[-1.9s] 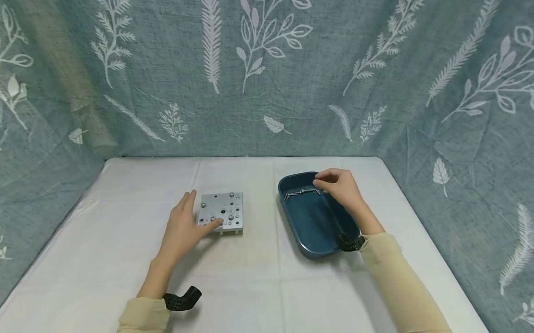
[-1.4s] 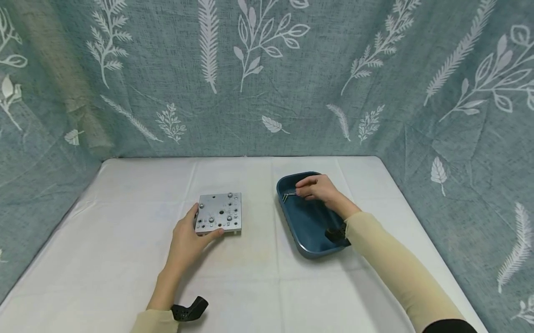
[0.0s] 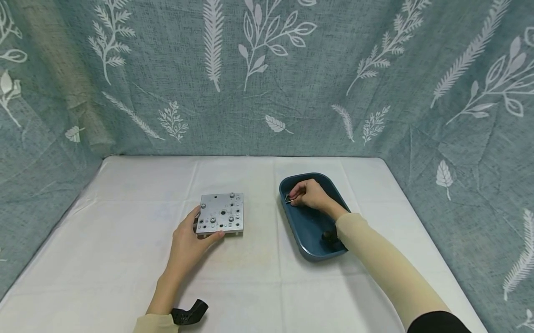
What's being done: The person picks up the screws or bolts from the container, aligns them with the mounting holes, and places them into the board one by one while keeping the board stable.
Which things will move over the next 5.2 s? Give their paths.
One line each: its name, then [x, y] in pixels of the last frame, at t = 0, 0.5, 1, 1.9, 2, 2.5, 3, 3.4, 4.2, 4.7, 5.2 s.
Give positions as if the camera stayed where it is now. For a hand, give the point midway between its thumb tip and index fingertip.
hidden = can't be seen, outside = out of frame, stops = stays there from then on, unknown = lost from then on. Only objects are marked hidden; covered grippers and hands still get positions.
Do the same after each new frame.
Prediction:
small silver screw: [289, 201] [295, 185] [268, 188] [238, 206] [238, 206] [237, 206] [237, 210] stops
right hand: [280, 199] [287, 183] [261, 182] [229, 201] [229, 201] [228, 202] [228, 207] [232, 203] [282, 188] [278, 197] [278, 200]

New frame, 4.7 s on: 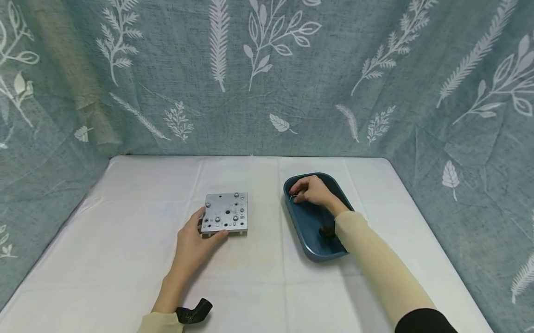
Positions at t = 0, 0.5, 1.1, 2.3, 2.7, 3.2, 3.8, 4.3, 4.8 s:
small silver screw: hidden [294, 201] [295, 204] [299, 201] [295, 191] [278, 190] [242, 205] [229, 219] [225, 223]
right hand: [282, 197] [282, 200] [282, 205] [289, 198] [284, 188] [265, 185] [231, 200] [221, 213] [215, 219]

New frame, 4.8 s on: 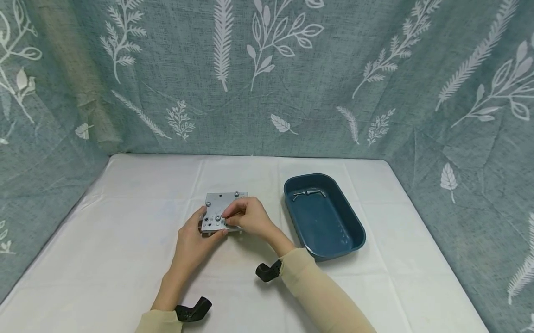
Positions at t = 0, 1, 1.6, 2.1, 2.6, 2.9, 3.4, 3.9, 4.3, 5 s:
small silver screw: hidden hidden hidden hidden hidden hidden [294, 200] [295, 197] [296, 193] [268, 194]
right hand: [216, 218] [257, 174] [292, 186] [287, 192] [283, 196] [282, 199] [283, 198] [284, 193] [285, 186] [259, 188]

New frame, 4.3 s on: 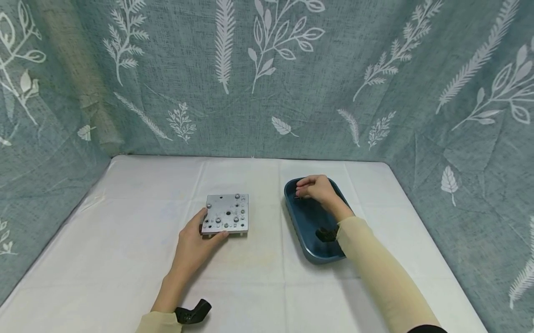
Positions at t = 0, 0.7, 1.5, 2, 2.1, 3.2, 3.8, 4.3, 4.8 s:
small silver screw: [297, 195] [269, 196] [245, 221] [243, 222] stops
right hand: [285, 188] [260, 190] [236, 215] [235, 218] [235, 217] [233, 217] [232, 219] stops

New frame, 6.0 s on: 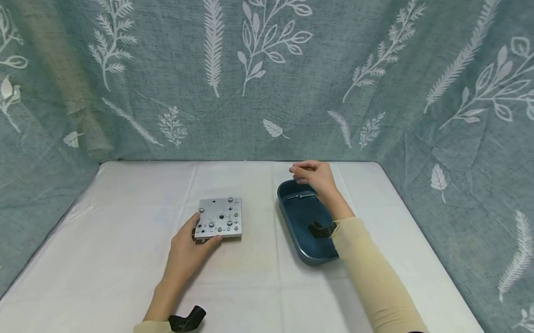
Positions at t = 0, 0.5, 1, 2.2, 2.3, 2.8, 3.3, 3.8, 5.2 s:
small silver screw: hidden hidden [298, 199] [298, 198] [298, 198] [297, 199] [287, 203] [252, 209] [204, 225]
right hand: [280, 169] [286, 188] [286, 197] [289, 189] [290, 189] [287, 191] [278, 193] [245, 200] [197, 216]

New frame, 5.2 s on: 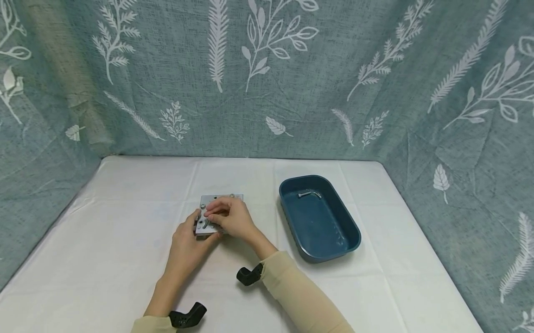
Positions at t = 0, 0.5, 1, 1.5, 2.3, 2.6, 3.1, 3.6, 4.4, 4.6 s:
right hand: [199, 212] [198, 214] [196, 216] [195, 220] [200, 212] [236, 181] [286, 175] [289, 189] [286, 197] [286, 198]

